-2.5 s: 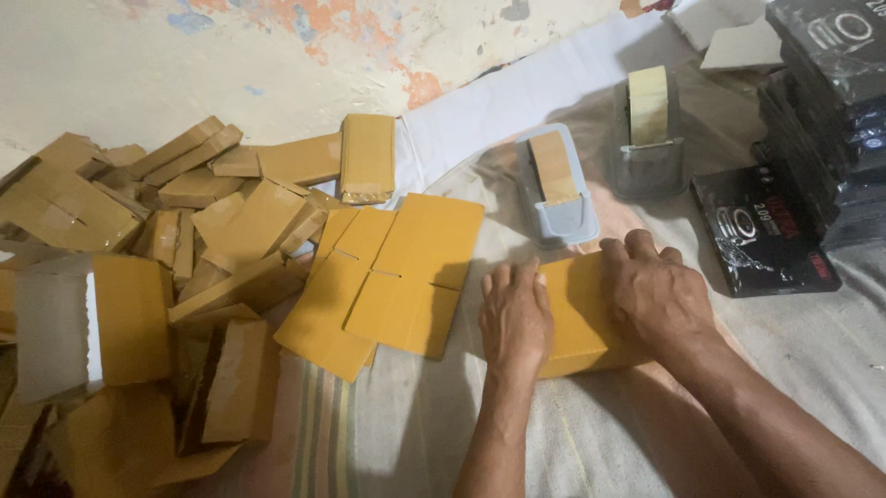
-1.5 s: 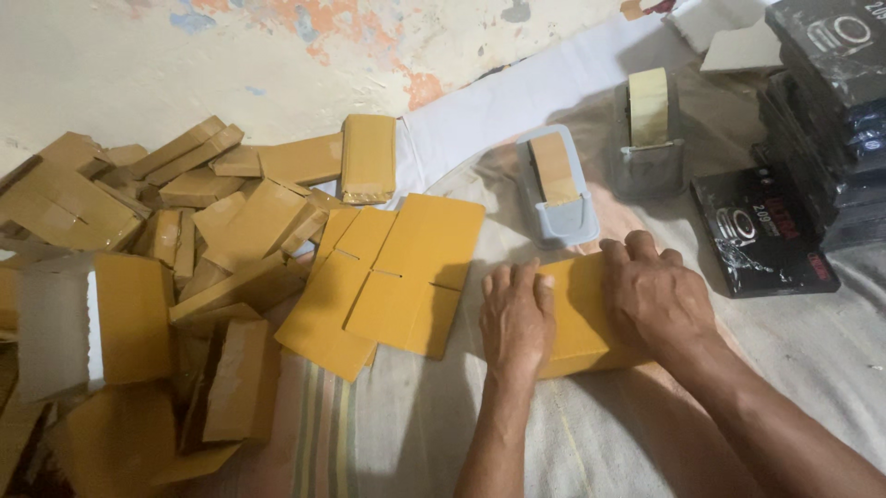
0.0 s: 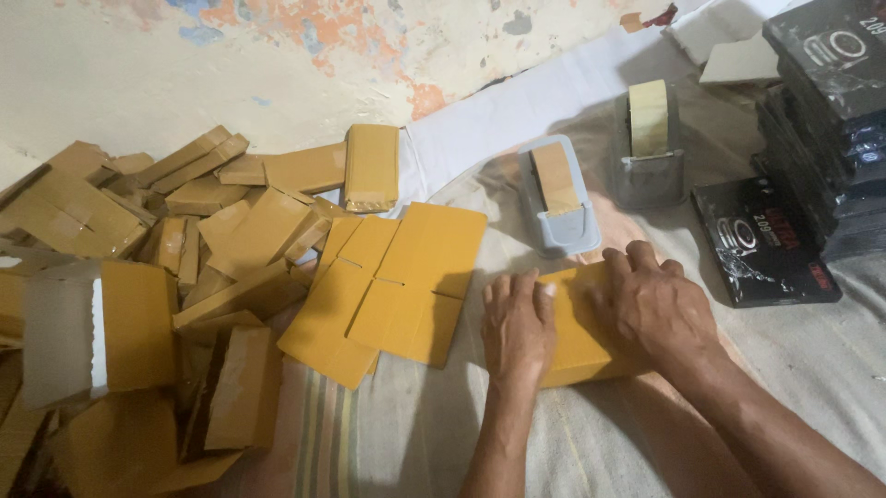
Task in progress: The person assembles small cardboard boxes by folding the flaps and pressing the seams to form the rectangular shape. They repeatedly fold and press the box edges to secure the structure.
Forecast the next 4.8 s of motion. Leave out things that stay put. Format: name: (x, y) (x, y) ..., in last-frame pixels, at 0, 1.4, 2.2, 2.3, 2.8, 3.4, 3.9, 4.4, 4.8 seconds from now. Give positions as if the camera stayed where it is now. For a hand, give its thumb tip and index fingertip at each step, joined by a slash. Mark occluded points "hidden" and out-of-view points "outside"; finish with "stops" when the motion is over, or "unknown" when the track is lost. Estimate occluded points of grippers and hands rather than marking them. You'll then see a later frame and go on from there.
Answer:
small yellow-brown cardboard box: (590, 322) (590, 323) (590, 323) (590, 324) (590, 323) (592, 324) (594, 319) (597, 317) (589, 301)
left hand: (546, 292)/(529, 276) (553, 295)/(527, 272) (545, 293)/(530, 273) (550, 294)/(528, 275) (553, 294)/(529, 274) (560, 293)/(539, 270) (551, 297)/(546, 263) (553, 368)/(527, 283) (527, 285)/(527, 262)
right hand: (610, 288)/(626, 258) (593, 292)/(620, 260) (600, 288)/(614, 255) (613, 282)/(613, 248) (589, 288)/(615, 255) (602, 283)/(619, 268) (554, 319)/(561, 263) (649, 362)/(609, 284) (632, 249)/(616, 237)

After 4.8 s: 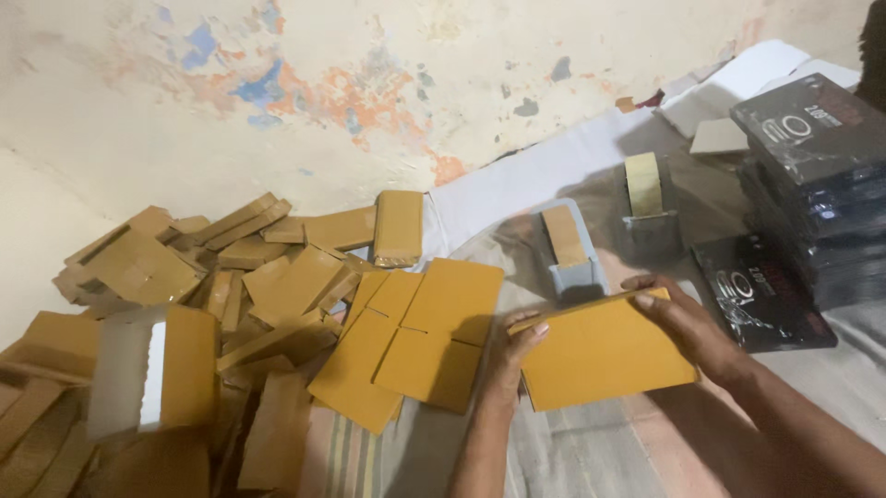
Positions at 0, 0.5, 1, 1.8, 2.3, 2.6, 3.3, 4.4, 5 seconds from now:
small yellow-brown cardboard box: (602, 350) (615, 377) (594, 335) (611, 356) (606, 356) (601, 357) (602, 356) (600, 358) (599, 364)
left hand: (542, 333)/(542, 313) (491, 317)/(509, 333) (508, 333)/(507, 323) (520, 334)/(539, 334) (510, 326)/(534, 327) (549, 353)/(524, 332) (543, 352)/(520, 329) (547, 363)/(505, 322) (546, 361)/(539, 339)
right hand: (639, 299)/(625, 290) (634, 288)/(623, 306) (645, 263)/(627, 270) (637, 322)/(625, 300) (646, 311)/(630, 303) (650, 320)/(634, 308) (697, 287)/(655, 273) (642, 357)/(675, 297) (648, 326)/(649, 327)

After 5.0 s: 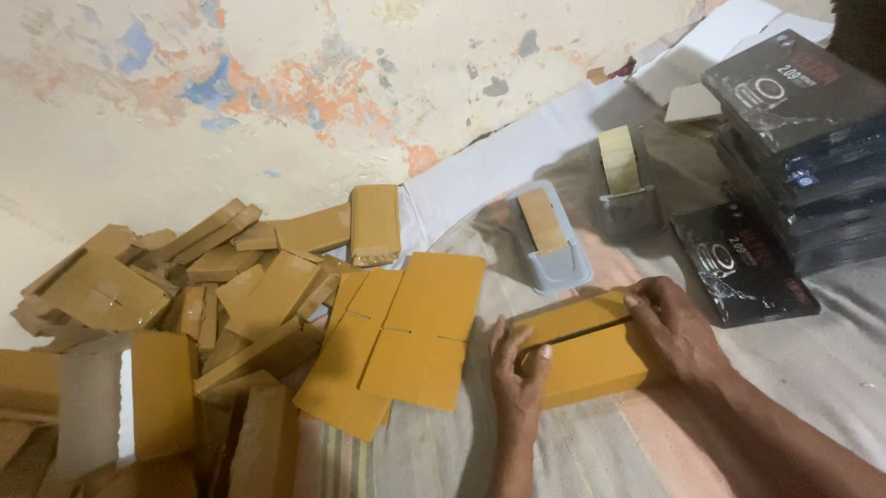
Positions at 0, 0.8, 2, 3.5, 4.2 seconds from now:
small yellow-brown cardboard box: (587, 347) (602, 370) (610, 376) (613, 372) (606, 368)
left hand: (534, 349)/(526, 326) (528, 364)/(512, 336) (546, 340)/(532, 336) (579, 378)/(565, 343) (597, 437)/(562, 354)
right hand: (633, 305)/(634, 305) (561, 362)/(574, 312) (597, 350)/(603, 298) (589, 388)/(591, 335) (609, 428)/(582, 330)

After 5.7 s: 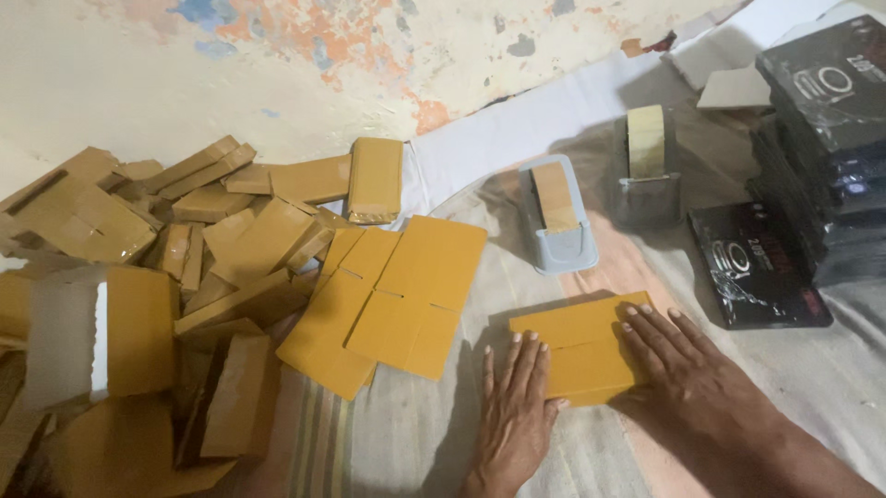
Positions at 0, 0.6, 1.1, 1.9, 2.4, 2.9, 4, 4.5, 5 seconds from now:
left hand: (564, 403)/(540, 345) (560, 399)/(534, 341) (567, 393)/(531, 341) (533, 312)/(529, 311) (557, 351)/(527, 321) (520, 355)/(512, 327) (539, 306)/(534, 321) (539, 313)/(530, 324) (550, 316)/(540, 311)
right hand: (620, 416)/(597, 366) (614, 402)/(619, 327) (604, 396)/(617, 320) (608, 300)/(630, 300) (585, 335)/(603, 278) (537, 372)/(533, 337) (582, 331)/(592, 296) (618, 312)/(629, 295) (607, 313)/(622, 298)

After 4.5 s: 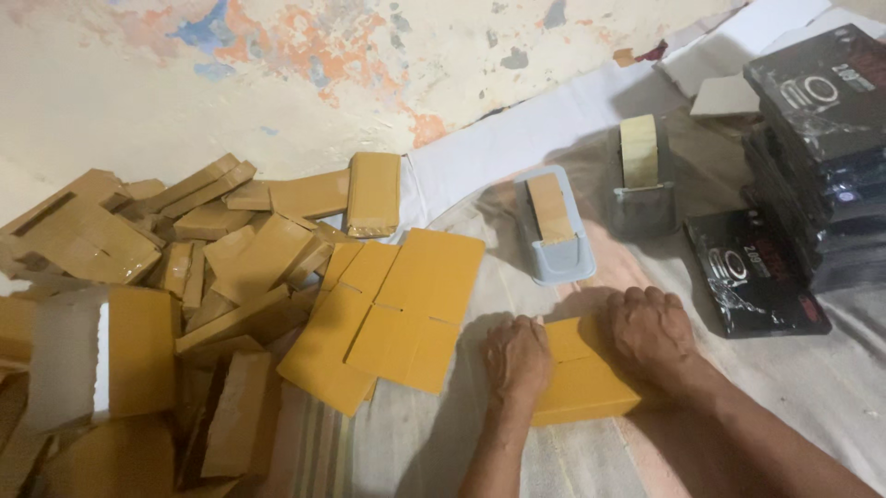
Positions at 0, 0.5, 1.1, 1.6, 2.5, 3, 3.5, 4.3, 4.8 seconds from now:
left hand: (539, 323)/(531, 334) (550, 326)/(540, 321) (578, 376)/(549, 339) (559, 400)/(525, 351) (546, 350)/(518, 336) (552, 350)/(530, 319) (563, 349)/(541, 323) (555, 337)/(529, 319) (545, 337)/(529, 320)
right hand: (618, 321)/(629, 303) (607, 322)/(622, 306) (576, 400)/(595, 322) (605, 409)/(632, 322) (605, 345)/(640, 302) (633, 345)/(617, 294) (587, 345)/(582, 299) (615, 341)/(612, 297) (617, 324)/(615, 288)

